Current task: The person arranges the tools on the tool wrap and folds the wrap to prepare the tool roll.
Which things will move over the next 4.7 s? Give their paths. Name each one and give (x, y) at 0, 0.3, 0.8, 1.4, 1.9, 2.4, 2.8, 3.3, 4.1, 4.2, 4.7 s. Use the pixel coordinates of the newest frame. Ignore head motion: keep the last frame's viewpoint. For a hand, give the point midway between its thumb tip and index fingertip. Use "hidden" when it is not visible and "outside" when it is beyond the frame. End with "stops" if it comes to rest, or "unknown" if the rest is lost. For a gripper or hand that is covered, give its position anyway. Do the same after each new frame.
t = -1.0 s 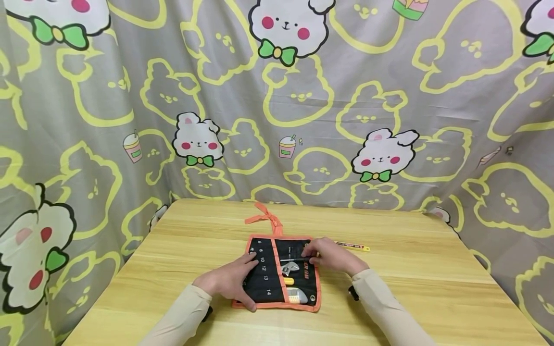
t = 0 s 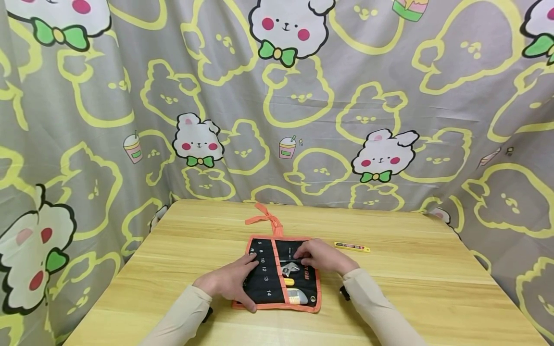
right hand: (298, 262) (297, 262) (294, 261) (291, 261) stops

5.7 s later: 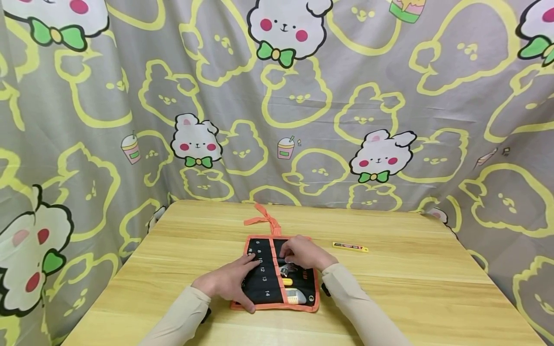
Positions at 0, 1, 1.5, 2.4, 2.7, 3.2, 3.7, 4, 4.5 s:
right hand: (283, 260) (279, 261) (287, 256) (330, 243) (343, 240) (352, 245) (355, 250) stops

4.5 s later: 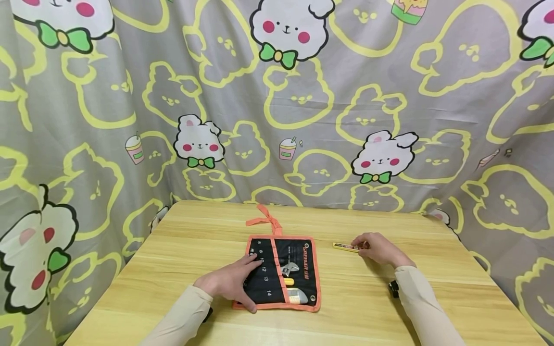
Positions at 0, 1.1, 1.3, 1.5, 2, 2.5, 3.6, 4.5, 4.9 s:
yellow utility knife: (349, 248) (327, 236) (324, 236) (317, 238) (304, 244) (295, 249) (293, 251) (291, 250) (286, 251)
right hand: (356, 252) (333, 240) (329, 240) (323, 242) (309, 247) (301, 250) (301, 251) (299, 250) (292, 253)

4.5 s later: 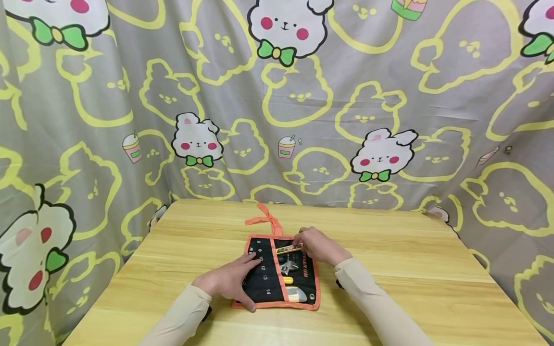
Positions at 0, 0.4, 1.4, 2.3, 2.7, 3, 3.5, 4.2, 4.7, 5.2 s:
right hand: (298, 249) (291, 252) (283, 253) (292, 253) (291, 253) (289, 253) (287, 254) (283, 253) stops

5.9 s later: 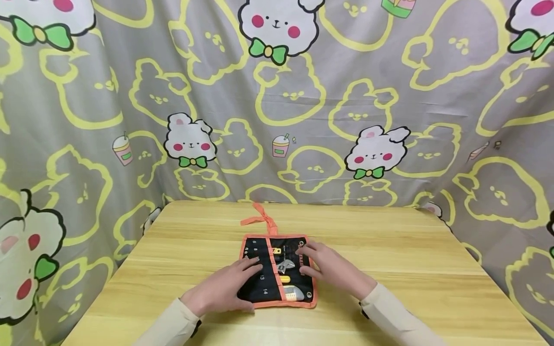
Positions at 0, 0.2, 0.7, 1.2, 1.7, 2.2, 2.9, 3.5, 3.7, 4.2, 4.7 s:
black tool wrap with orange trim: (276, 272) (276, 272) (276, 272) (276, 272) (276, 265) (275, 261) (274, 260) (275, 264) (277, 272) (279, 273) (277, 266)
left hand: (260, 290) (259, 294) (254, 303) (251, 301) (251, 291) (253, 269) (257, 278) (256, 281) (258, 292) (255, 291) (256, 270)
right hand: (297, 264) (299, 277) (297, 296) (297, 300) (296, 288) (295, 271) (289, 274) (291, 278) (293, 286) (296, 286) (295, 267)

